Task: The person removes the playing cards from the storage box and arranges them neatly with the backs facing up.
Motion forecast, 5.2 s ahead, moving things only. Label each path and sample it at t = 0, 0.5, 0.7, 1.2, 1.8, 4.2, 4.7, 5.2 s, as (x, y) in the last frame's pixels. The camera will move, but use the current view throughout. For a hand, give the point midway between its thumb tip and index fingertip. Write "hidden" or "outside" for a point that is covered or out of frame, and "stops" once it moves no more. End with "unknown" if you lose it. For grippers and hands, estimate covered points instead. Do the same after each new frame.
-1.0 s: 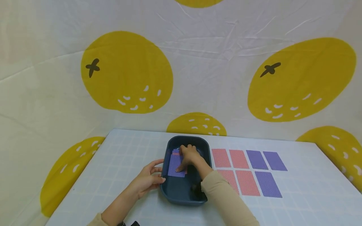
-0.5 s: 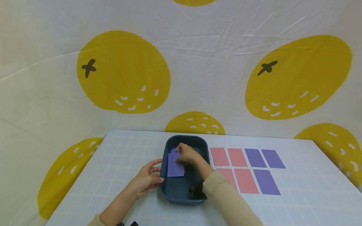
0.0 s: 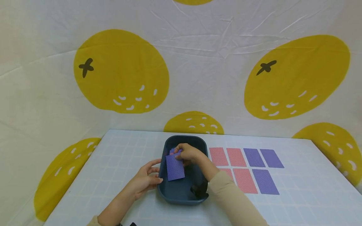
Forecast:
purple-backed playing card: (175, 167) (173, 164) (174, 164) (180, 158) (220, 155) (287, 183) stops
right hand: (174, 157) (176, 155) (177, 155) (184, 149) (224, 146) (274, 162) (213, 142) (181, 151)

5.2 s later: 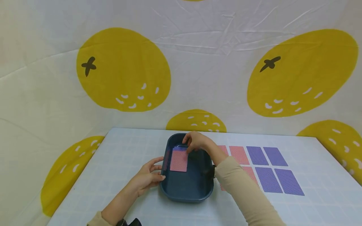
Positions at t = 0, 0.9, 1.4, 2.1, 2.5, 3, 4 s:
red-backed playing card: (179, 161) (176, 162) (180, 158) (200, 149) (223, 158) (234, 176) (237, 210)
right hand: (184, 149) (176, 159) (182, 150) (205, 140) (226, 149) (237, 166) (237, 203)

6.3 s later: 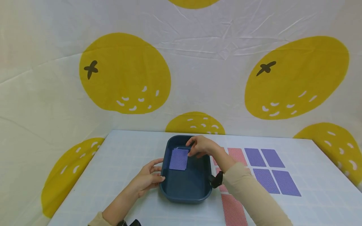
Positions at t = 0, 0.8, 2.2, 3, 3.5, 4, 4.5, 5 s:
purple-backed playing card: (179, 159) (176, 161) (180, 162) (194, 160) (208, 164) (224, 171) (242, 179) (254, 199)
right hand: (186, 152) (177, 161) (181, 154) (194, 150) (209, 154) (224, 160) (241, 169) (254, 187)

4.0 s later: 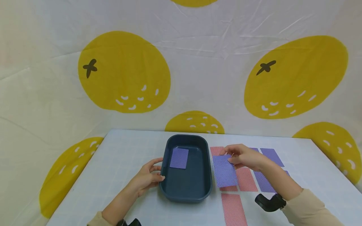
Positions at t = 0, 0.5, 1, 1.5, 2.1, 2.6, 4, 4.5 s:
purple-backed playing card: (225, 171) (243, 180) (255, 199) (258, 206) (259, 208) (260, 212) stops
right hand: (224, 160) (241, 169) (253, 187) (256, 199) (256, 202) (256, 193) (192, 144) (181, 154)

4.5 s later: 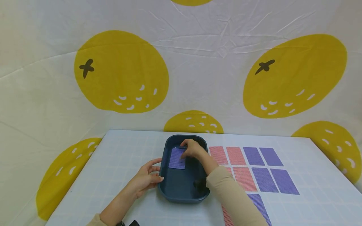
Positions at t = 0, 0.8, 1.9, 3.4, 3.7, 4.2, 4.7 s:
purple-backed playing card: (178, 158) (175, 161) (174, 160) (201, 155) (221, 160) (237, 170) (250, 178)
right hand: (180, 154) (175, 160) (177, 153) (203, 147) (223, 151) (237, 160) (250, 169)

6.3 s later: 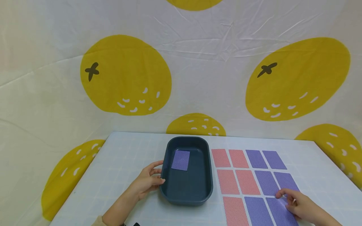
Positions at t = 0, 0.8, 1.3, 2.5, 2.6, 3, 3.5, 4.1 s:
right hand: (283, 207) (284, 207) (284, 202) (199, 148) (195, 147) (185, 155) (181, 161) (185, 156)

